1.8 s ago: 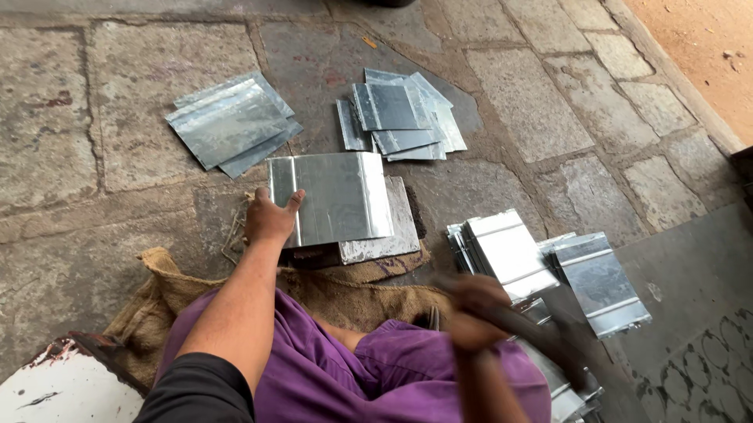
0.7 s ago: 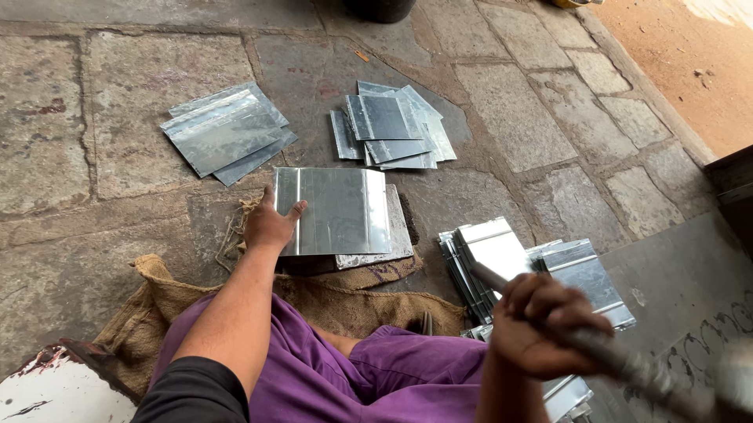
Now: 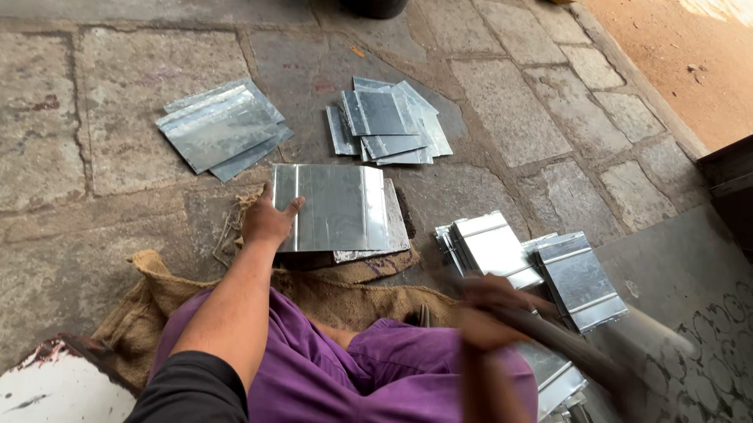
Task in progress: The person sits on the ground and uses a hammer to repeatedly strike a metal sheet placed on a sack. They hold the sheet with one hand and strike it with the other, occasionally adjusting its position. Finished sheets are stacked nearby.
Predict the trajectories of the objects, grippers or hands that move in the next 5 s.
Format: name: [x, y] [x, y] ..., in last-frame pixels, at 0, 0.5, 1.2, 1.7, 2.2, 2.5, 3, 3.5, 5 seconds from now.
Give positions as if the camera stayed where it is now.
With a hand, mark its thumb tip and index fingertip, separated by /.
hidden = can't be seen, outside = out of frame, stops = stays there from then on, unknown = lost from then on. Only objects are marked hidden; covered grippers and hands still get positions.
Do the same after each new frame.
ribbed metal sheet: [329, 208] [329, 215] [334, 215] [333, 218] [331, 221] [329, 219] [327, 221] stops
hammer: [553, 338] [631, 337] [597, 359] [613, 297] [473, 236] [528, 310] [604, 311] [491, 233] [480, 272]
left hand: [305, 201]/[263, 183] [305, 202]/[264, 183] [308, 205]/[264, 181] [308, 210]/[266, 186] [307, 212]/[265, 186] [304, 212]/[263, 191] [298, 211]/[252, 180] [298, 213]/[253, 184] [297, 218]/[257, 190]
right hand: [524, 314]/[490, 293] [609, 324]/[570, 305] [566, 331]/[525, 305] [574, 302]/[539, 286] [473, 260]/[455, 270] [472, 275]/[451, 273] [562, 308]/[531, 286] [493, 258]/[474, 254] [460, 270]/[444, 269]

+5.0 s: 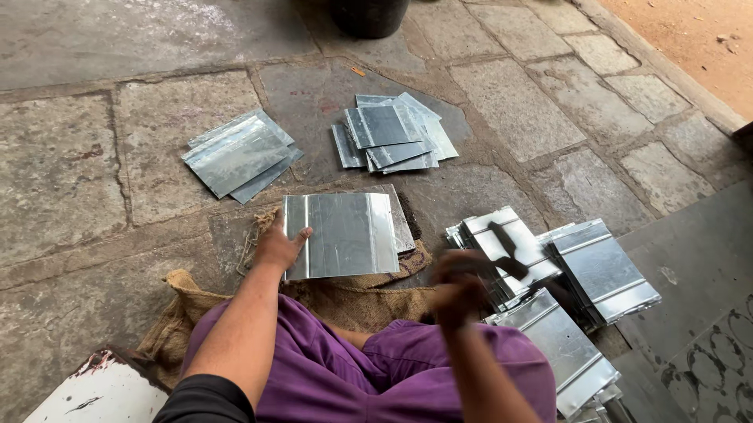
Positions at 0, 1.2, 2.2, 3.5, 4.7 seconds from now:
hammer: [485, 266] [442, 243] [478, 231] [399, 222] [434, 196]
left hand: [312, 232]/[275, 211] [313, 238]/[277, 215] [308, 236]/[273, 213] [305, 236]/[273, 215] [300, 232]/[280, 229]
right hand: [465, 265]/[449, 266] [438, 249]/[430, 256] [456, 251]/[442, 241] [408, 236]/[404, 237] [438, 232]/[427, 228]

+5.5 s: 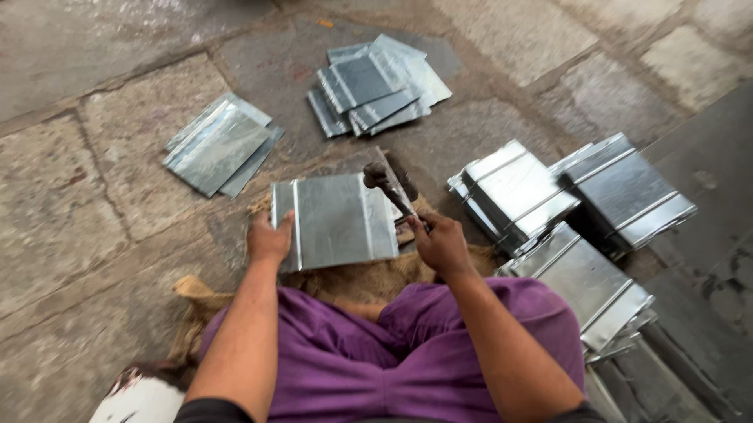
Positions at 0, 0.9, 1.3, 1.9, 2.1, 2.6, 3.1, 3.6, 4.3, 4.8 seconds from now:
ribbed metal sheet: [334, 221] [325, 209] [320, 205] [326, 202] [316, 203] [274, 173] [353, 216] [343, 218] [349, 212] [332, 179]
hammer: [399, 201] [386, 193] [468, 164] [402, 197] [417, 203] [443, 184] [466, 188] [460, 185] [460, 186] [470, 180]
left hand: [292, 210]/[266, 212] [280, 209]/[267, 218] [273, 208]/[263, 216] [270, 208]/[264, 219] [263, 209]/[264, 216] [228, 155]/[230, 158] [357, 166]/[371, 171] [282, 220]/[269, 226] [280, 243]/[308, 211] [271, 188]/[275, 194]
right hand: [409, 215]/[409, 213] [403, 213]/[403, 213] [474, 205]/[458, 200] [418, 219]/[419, 223] [426, 217]/[429, 225] [441, 203]/[443, 223] [459, 199]/[454, 212] [453, 196]/[450, 209] [454, 197]/[452, 204] [464, 193]/[458, 205]

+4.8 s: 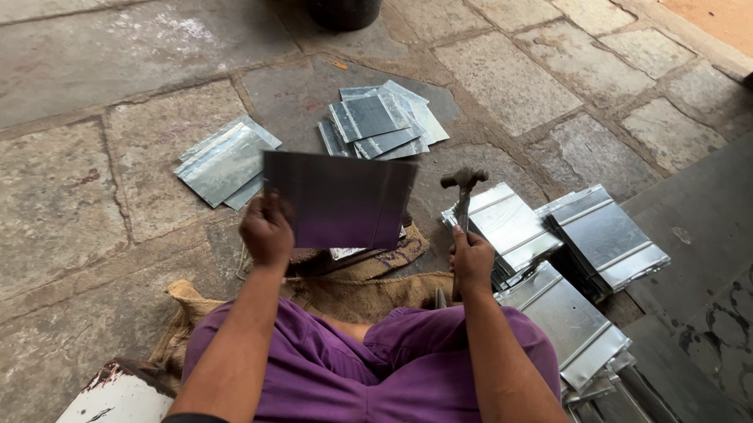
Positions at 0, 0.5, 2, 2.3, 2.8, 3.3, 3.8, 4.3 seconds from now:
ribbed metal sheet: [337, 201] [314, 219] [311, 212] [313, 216] [316, 218] stops
hammer: [462, 216] [467, 201] [402, 245] [401, 249] [431, 233] [442, 230] [450, 236] [437, 232]
left hand: [280, 201]/[282, 208] [269, 217]/[259, 223] [276, 210]/[253, 213] [279, 212]/[256, 214] [282, 214]/[265, 218] [281, 214]/[264, 220] [282, 214]/[255, 219] [283, 214]/[254, 219]
right hand: [456, 228]/[450, 238] [467, 238]/[470, 222] [413, 263]/[411, 268] [413, 268]/[413, 268] [428, 251]/[421, 248] [438, 250]/[428, 248] [440, 250]/[435, 238] [432, 259]/[427, 239]

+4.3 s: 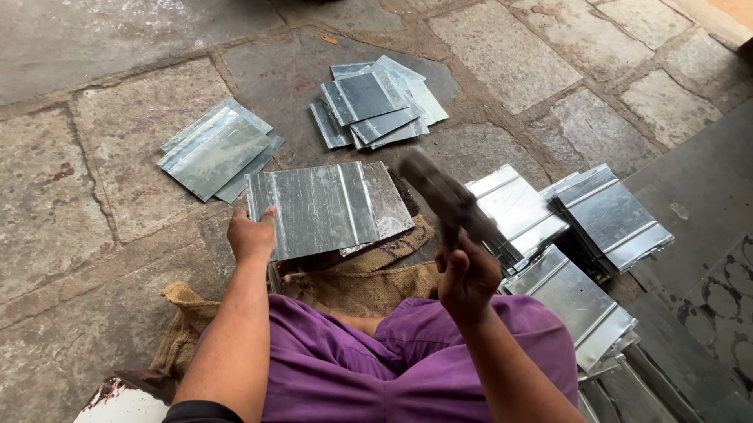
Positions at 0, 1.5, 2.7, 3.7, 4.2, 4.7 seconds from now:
hammer: [451, 226] [438, 207] [527, 233] [454, 190] [422, 196] [408, 209]
right hand: [448, 254]/[440, 232] [439, 241]/[436, 232] [472, 248]/[482, 223] [459, 232]/[448, 225] [433, 226]/[429, 222] [415, 233]/[414, 231]

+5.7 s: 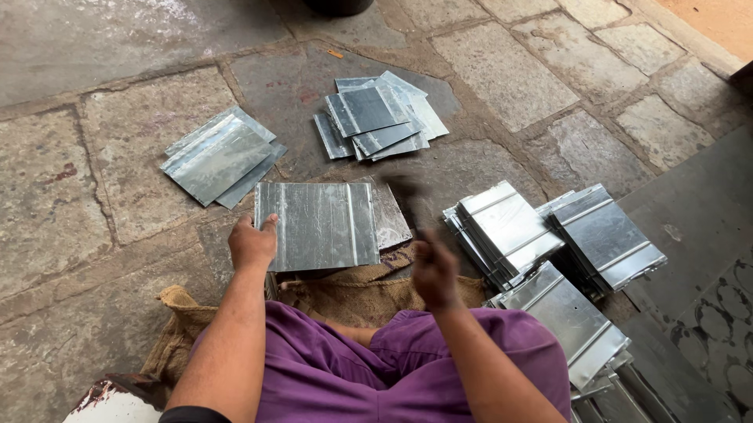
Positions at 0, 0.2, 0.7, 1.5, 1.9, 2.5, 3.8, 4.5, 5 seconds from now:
ribbed metal sheet: [316, 226] [316, 225] [314, 229] [314, 225] [312, 231] [313, 231] [324, 233] [332, 241] [331, 237]
hammer: [418, 220] [416, 199] [399, 216] [479, 176] [403, 203] [399, 198] [407, 213] [418, 211] [615, 196]
left hand: [274, 217]/[245, 221] [274, 214]/[244, 216] [272, 215]/[244, 217] [273, 217]/[244, 220] [271, 216]/[240, 218] [273, 220]/[243, 220] [294, 224]/[253, 212] [303, 230]/[269, 204] [303, 227]/[270, 202]
right hand: [416, 241]/[411, 232] [420, 231]/[418, 226] [404, 234]/[405, 226] [456, 223]/[459, 204] [411, 224]/[409, 221] [410, 224]/[411, 217] [414, 236]/[413, 239] [421, 231]/[416, 229] [551, 218]/[536, 197]

